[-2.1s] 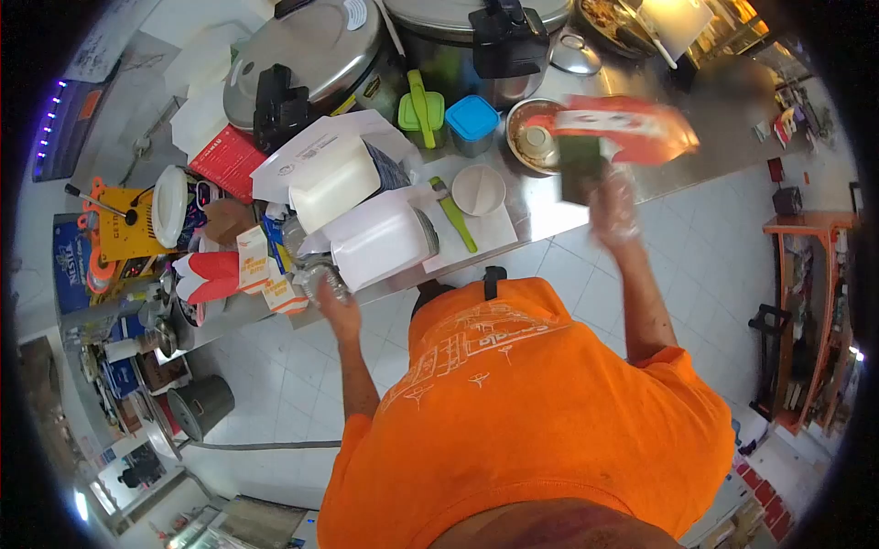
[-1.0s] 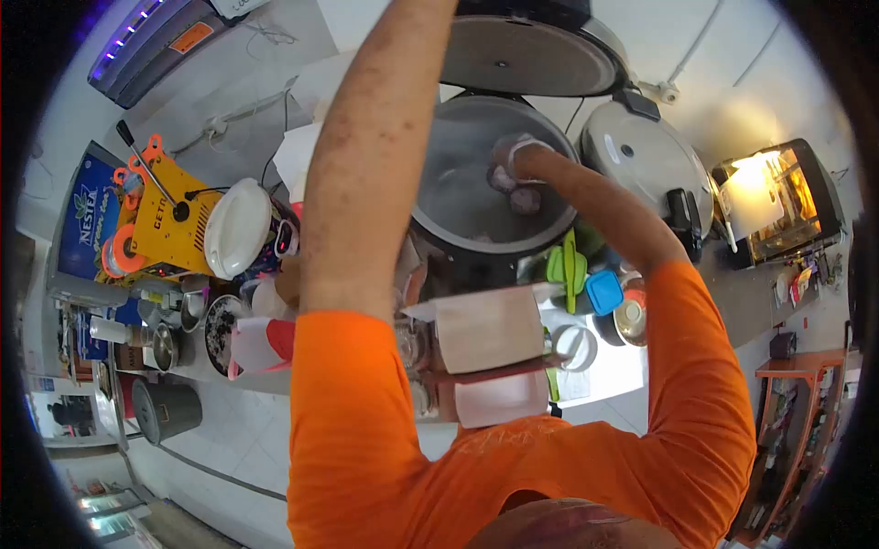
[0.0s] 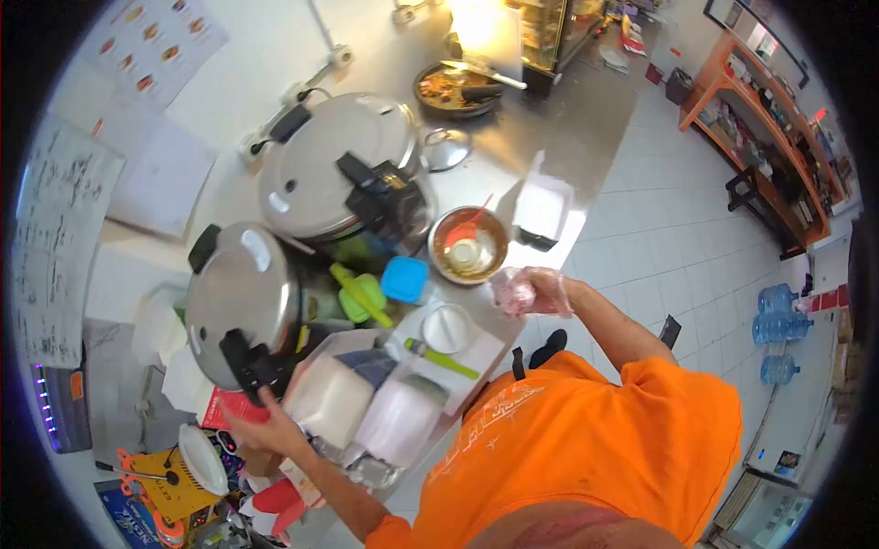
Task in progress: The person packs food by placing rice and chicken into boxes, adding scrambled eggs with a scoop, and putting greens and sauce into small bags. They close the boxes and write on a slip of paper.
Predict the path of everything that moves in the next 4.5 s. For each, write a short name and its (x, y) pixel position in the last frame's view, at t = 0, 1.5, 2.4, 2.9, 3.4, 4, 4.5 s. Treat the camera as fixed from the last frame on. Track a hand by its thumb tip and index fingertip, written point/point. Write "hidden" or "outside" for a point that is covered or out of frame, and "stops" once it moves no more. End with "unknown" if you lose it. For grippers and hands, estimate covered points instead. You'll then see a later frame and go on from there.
red takeout box with white inside: (543, 210) (442, 115) (442, 106) (454, 114) (533, 103) (645, 69) (626, 48)
paper-wrapped rice ball: (515, 294) (448, 149) (448, 134) (452, 145) (525, 132) (635, 82) (620, 58)
fried chicken piece: hidden (431, 86) (440, 99) (455, 124) (534, 112) (644, 77) (626, 53)
left hand: (267, 390)/(227, 395) (437, 157)/(436, 160) (438, 140)/(435, 148) (445, 152)/(442, 158) (520, 134)/(514, 138) (632, 76)/(632, 78) (624, 58)/(619, 61)
right hand: (510, 279)/(493, 286) (451, 88)/(420, 78) (449, 94)/(434, 90) (454, 101)/(448, 102) (569, 70)/(559, 67) (691, 79)/(687, 77) (692, 80)/(690, 80)

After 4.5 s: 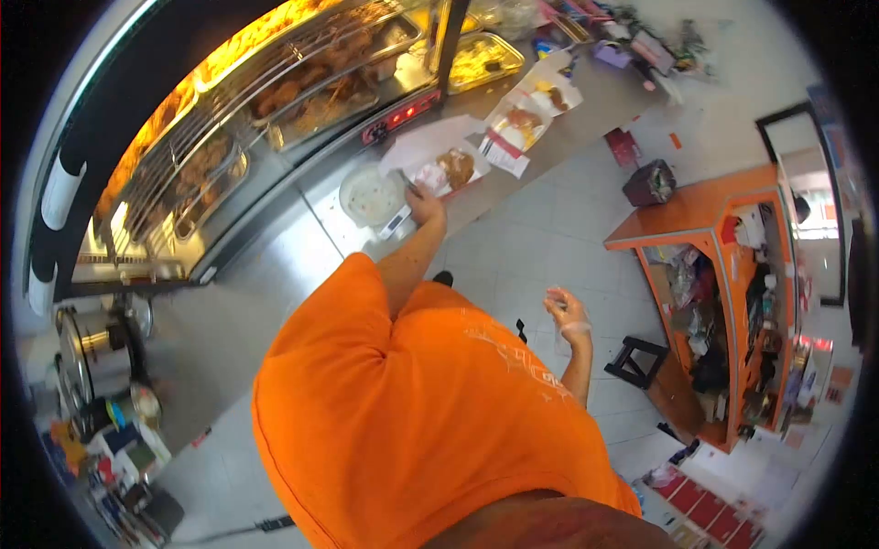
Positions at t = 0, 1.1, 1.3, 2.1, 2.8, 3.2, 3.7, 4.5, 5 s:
kitchen scale with clear plastic bowl: (374, 198) (357, 220) (324, 243) (309, 256) stops
white paper order slip: (62, 192) (62, 192) (62, 192) (243, 165) (427, 205) stops
black scoop: hidden hidden hidden hidden (506, 56) (489, 65) (466, 70) (456, 79) (462, 68)
left hand: (420, 190)/(412, 191) (278, 363)/(283, 359) (175, 353)/(177, 346) (246, 177)/(217, 171) (422, 210)/(404, 204) (479, 74)/(466, 69) (454, 90)/(453, 94) stops
right hand: (542, 302)/(546, 293) (370, 229)/(368, 184) (340, 249)/(335, 206) (493, 184)/(500, 184) (515, 53)/(513, 48) (509, 68)/(504, 66) (488, 78)/(475, 69) (464, 78)/(454, 75) (469, 69)/(468, 67)

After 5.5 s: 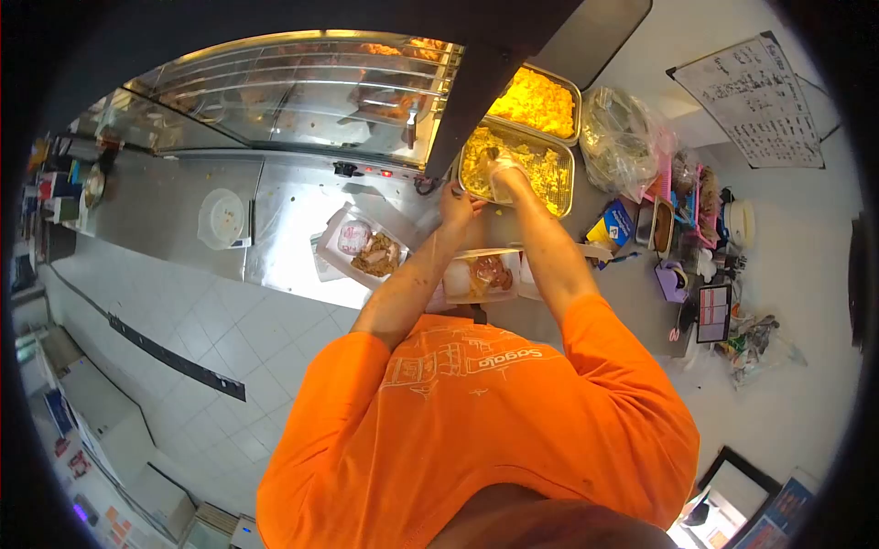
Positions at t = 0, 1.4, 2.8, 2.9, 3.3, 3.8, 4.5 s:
black scoop: (492, 154) (360, 252) (549, 128) (551, 127) (559, 126) (401, 250) (369, 252)
left hand: (467, 192)/(463, 184) (295, 306)/(295, 303) (319, 326)/(322, 320) (324, 326)/(327, 321) (325, 319)/(328, 314) (321, 298)/(338, 293) (276, 291)/(290, 286)
right hand: (475, 162)/(491, 164) (351, 266)/(361, 256) (548, 140)/(555, 119) (550, 141)/(555, 119) (562, 113)/(571, 116) (392, 261)/(400, 248) (360, 273)/(368, 255)

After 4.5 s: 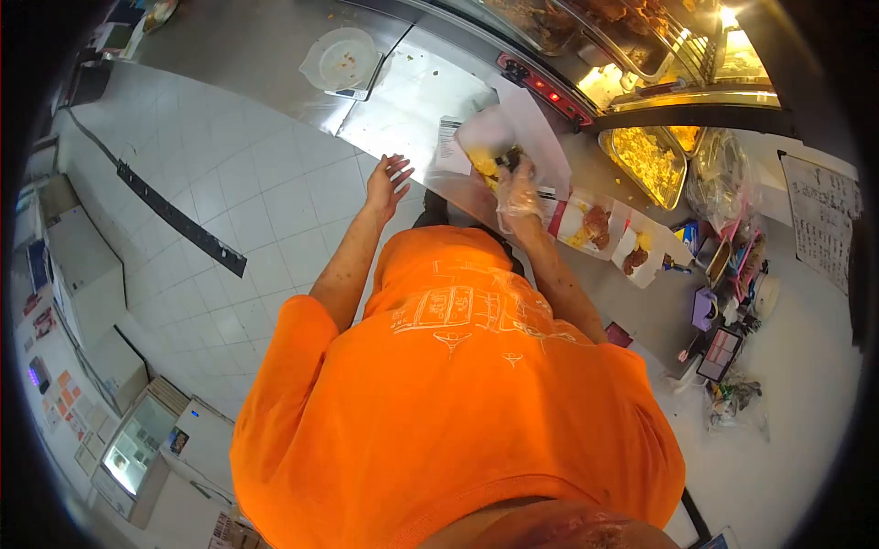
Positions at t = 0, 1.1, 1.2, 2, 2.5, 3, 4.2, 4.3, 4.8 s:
black scoop: (510, 159) (663, 165) stops
small bag of greens: hidden hidden hidden (519, 155) (506, 140) stops
small bag of red sauce: hidden hidden hidden hidden hidden hidden (742, 244) (703, 266) (510, 185)
left hand: (385, 157)/(401, 158) (453, 260)/(443, 258) (467, 266)/(455, 264) (550, 175)/(536, 158) (392, 163)/(373, 164) (481, 285)/(461, 284) (537, 329)/(513, 328) (527, 332)/(504, 332) (454, 300)/(444, 294)
right hand: (501, 175)/(512, 161) (727, 196)/(730, 183) (726, 191)/(731, 181) (668, 264)/(673, 240) (668, 300)/(672, 288) (762, 322)/(757, 318) (758, 271)/(758, 263) (738, 269)/(735, 259) (524, 180)/(526, 164)

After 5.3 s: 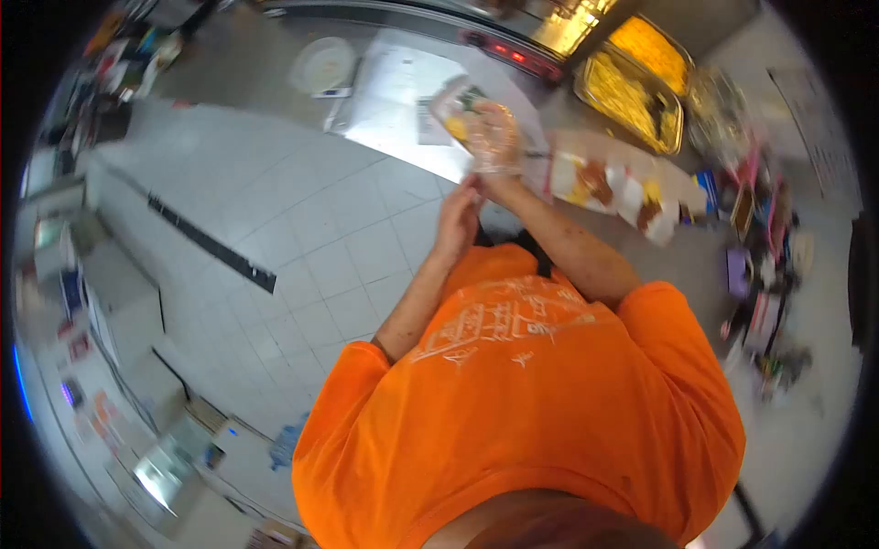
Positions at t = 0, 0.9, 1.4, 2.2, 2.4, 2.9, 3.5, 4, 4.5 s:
black scoop: (654, 106) (654, 106) (644, 92) (667, 85) (694, 84) (654, 206) (660, 168) (658, 115) (658, 115)
left hand: (472, 191)/(481, 175) (570, 187)/(568, 169) (624, 101)/(608, 111) (645, 96)/(615, 108) (627, 95)/(603, 100) (616, 99)/(607, 95) (597, 75)/(590, 71) (582, 101)/(576, 97) (549, 150)/(537, 143)
right hand: (469, 123)/(480, 110) (692, 129)/(696, 125) (654, 93)/(655, 96) (670, 85)/(669, 79) (699, 87)/(702, 92) (656, 214)/(669, 202) (673, 170)/(669, 172) (705, 114)/(704, 109) (726, 127)/(732, 122)

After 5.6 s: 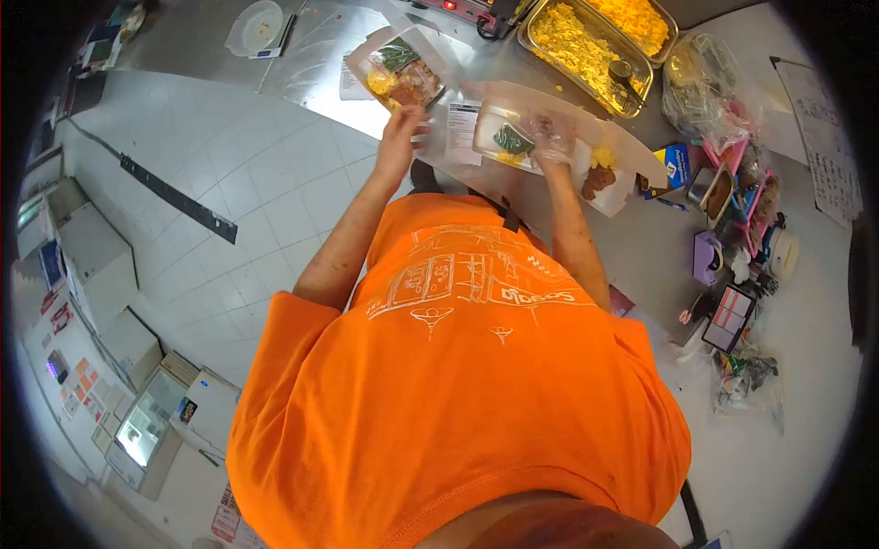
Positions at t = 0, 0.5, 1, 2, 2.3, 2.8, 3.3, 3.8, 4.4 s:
white takeout box with rice and chicken: (602, 174) (602, 174) (602, 174) (602, 174) (595, 171) (619, 223) (644, 241) (639, 233) (674, 337)
left hand: (420, 114)/(424, 110) (514, 157)/(517, 130) (591, 176)/(598, 146) (277, 29)/(278, 25) (300, 12)/(300, 19) (628, 225)/(640, 202) (629, 258)/(639, 246) (627, 221)/(615, 190) (700, 333)/(719, 311)
right hand: (532, 120)/(540, 116) (599, 156)/(608, 156) (696, 76)/(715, 81) (467, 116)/(465, 122) (621, 203)/(630, 207) (638, 255)/(627, 255) (664, 274)/(670, 273) (657, 252)/(660, 249) (648, 345)/(642, 343)

